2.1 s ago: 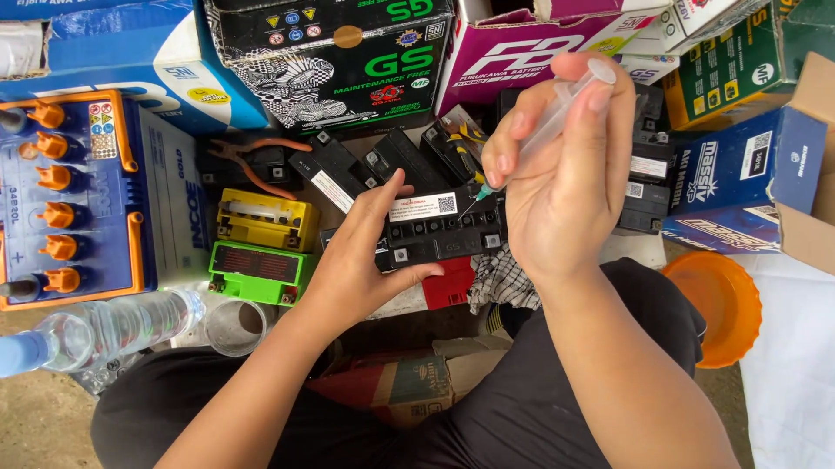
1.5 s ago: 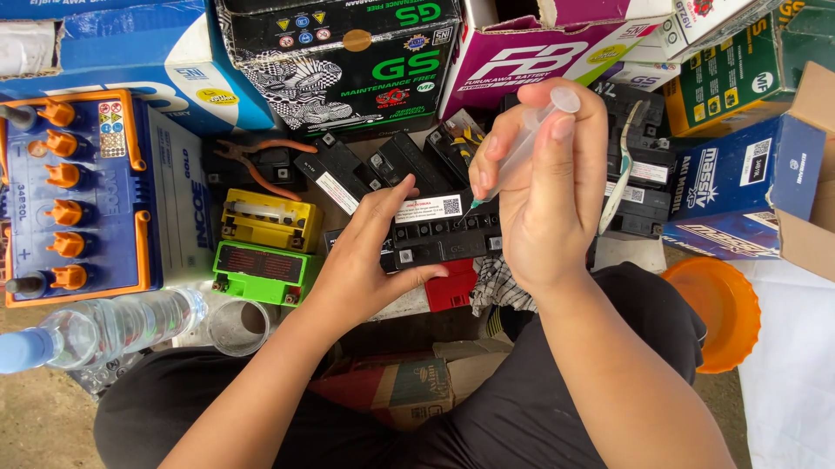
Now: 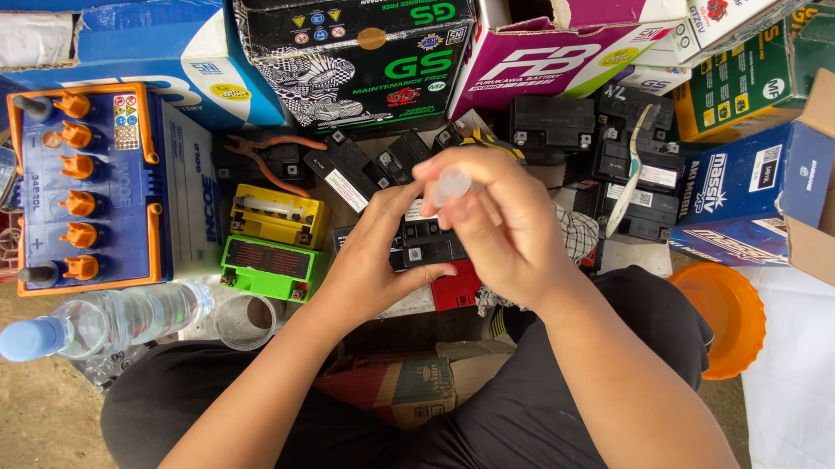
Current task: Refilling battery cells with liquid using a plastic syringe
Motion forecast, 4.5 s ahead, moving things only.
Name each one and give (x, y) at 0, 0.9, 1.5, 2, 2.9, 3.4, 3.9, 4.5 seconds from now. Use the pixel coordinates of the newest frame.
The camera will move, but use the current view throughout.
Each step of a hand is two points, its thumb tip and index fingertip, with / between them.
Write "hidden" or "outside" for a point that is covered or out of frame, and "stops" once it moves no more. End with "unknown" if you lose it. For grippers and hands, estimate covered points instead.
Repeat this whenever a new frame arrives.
clear plastic syringe with needle: (444, 195) (440, 196) (447, 196) (456, 185) (462, 184) stops
left hand: (451, 275)/(424, 183) (448, 275)/(427, 185) (459, 230)/(469, 203) (462, 225)/(468, 191) (464, 224)/(470, 195) stops
right hand: (451, 199)/(427, 170) (441, 202)/(430, 188) (445, 203)/(430, 177) (456, 189)/(445, 166) (459, 179)/(447, 157) (461, 179)/(447, 153) (463, 176)/(448, 149) (470, 168)/(452, 145)

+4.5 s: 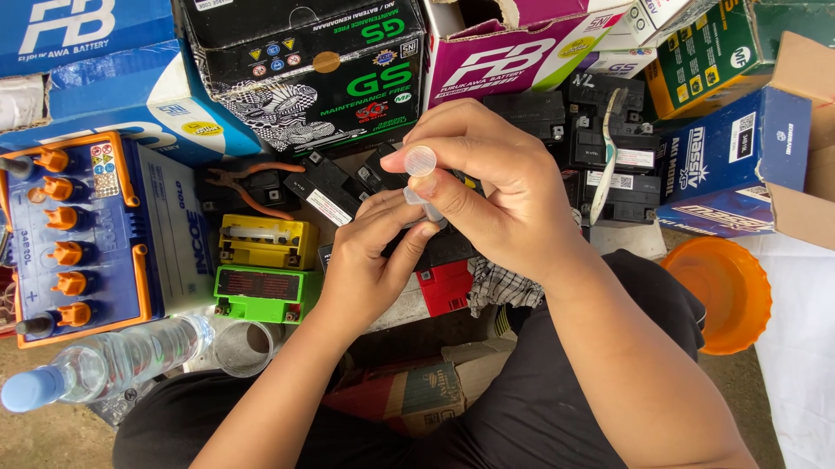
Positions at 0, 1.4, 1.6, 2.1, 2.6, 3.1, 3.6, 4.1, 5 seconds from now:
clear plastic syringe with needle: (419, 195) (426, 192) (427, 192) (427, 193) (426, 195) (428, 197) (433, 187) (654, 155) (326, 413)
left hand: (433, 234)/(436, 207) (434, 235)/(438, 208) (435, 233)/(435, 208) (435, 234)/(437, 210) (434, 234)/(434, 211) (434, 234)/(436, 213) (436, 239)/(438, 209) (424, 324)/(423, 323) (269, 383)/(315, 359)
right hand: (410, 184)/(392, 164) (422, 169)/(407, 145) (425, 164)/(404, 146) (419, 164)/(403, 139) (417, 158)/(397, 137) (417, 161)/(396, 138) (424, 204)/(397, 177) (729, 154)/(638, 137) outside

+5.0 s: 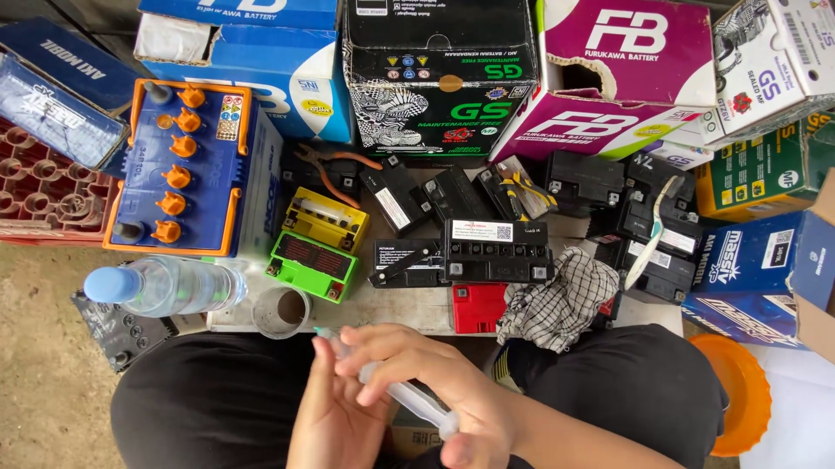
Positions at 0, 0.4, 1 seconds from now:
clear plastic syringe with needle: (385, 379) (359, 381) (371, 378)
left hand: (315, 347)/(359, 338) (308, 354)/(342, 345) (321, 349)/(358, 344)
right hand: (442, 449)/(364, 401) (409, 443)/(365, 364) (418, 452)/(359, 374)

